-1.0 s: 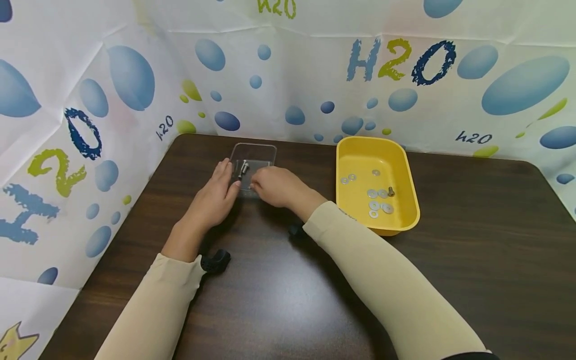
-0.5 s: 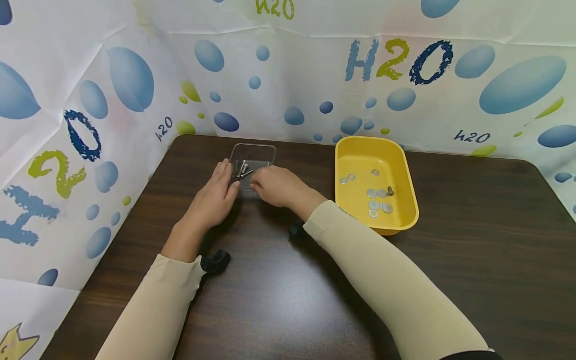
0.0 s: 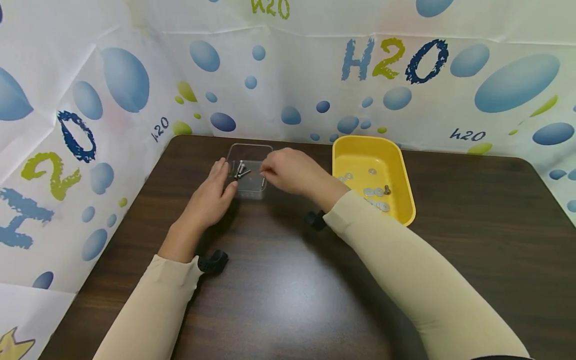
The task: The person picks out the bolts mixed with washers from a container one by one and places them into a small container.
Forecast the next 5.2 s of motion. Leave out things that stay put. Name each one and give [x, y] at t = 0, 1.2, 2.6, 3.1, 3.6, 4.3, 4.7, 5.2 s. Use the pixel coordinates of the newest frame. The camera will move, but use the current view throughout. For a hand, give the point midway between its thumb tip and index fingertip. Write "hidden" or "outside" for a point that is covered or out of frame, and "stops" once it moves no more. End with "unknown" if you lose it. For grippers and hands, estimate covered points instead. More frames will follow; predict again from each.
left hand: [225, 172] [321, 186] unknown
right hand: [255, 176] [369, 188] [370, 192] [351, 195] [350, 189] [347, 187] stops

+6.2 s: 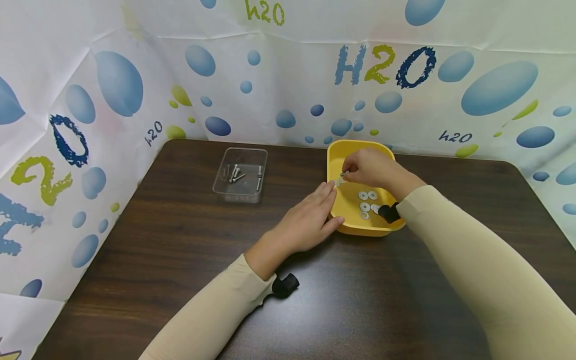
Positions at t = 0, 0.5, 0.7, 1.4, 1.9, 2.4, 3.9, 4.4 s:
short metal bolt: [344, 174] [344, 172] [343, 169] [336, 155] [316, 149] [291, 150] hidden hidden
right hand: [337, 177] [337, 175] [336, 172] [329, 156] [308, 152] [282, 153] [236, 184] [236, 187]

